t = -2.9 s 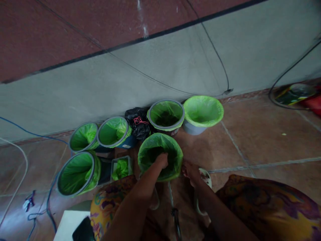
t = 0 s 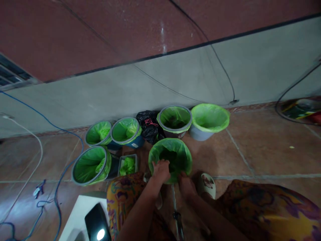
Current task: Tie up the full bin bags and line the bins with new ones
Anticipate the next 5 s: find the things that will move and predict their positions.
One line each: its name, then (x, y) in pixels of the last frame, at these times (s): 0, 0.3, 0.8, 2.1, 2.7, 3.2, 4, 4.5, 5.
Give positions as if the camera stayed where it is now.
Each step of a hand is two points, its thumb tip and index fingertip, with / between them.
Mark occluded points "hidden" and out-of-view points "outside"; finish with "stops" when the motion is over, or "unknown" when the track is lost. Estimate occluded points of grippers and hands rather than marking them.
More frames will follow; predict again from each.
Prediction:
green plastic bin liner: (171, 159) (171, 162) (173, 164) (173, 165) (173, 157) stops
left hand: (166, 173)/(169, 166) (168, 160)/(167, 154) (167, 144)/(169, 142) (169, 145)/(169, 143) (158, 141)/(156, 137) (167, 136)/(168, 136) (163, 138)/(165, 138) (163, 137)/(164, 138) (160, 134)/(162, 136)
right hand: (181, 182)/(176, 180) (185, 169)/(182, 162) (188, 150)/(187, 151) (182, 148)/(182, 149) (190, 155)/(192, 159) (181, 136)/(180, 138) (185, 136)/(183, 138) stops

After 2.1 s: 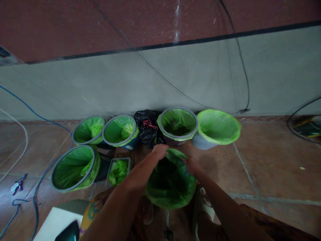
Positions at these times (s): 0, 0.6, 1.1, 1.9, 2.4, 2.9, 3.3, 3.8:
green plastic bin liner: (171, 178) (171, 168) stops
left hand: (168, 154)/(168, 150) (156, 148)/(154, 142) (167, 142)/(168, 143) (163, 144)/(164, 144) (163, 143)/(163, 144) (159, 140)/(161, 142) (161, 145)/(161, 148) (153, 164)/(153, 165)
right hand: (183, 158)/(183, 159) (191, 169)/(193, 172) (184, 145)/(182, 146) (189, 147)/(186, 147) (187, 146)/(186, 149) (187, 148)/(186, 150) (189, 147)/(187, 149) (182, 154)/(182, 155)

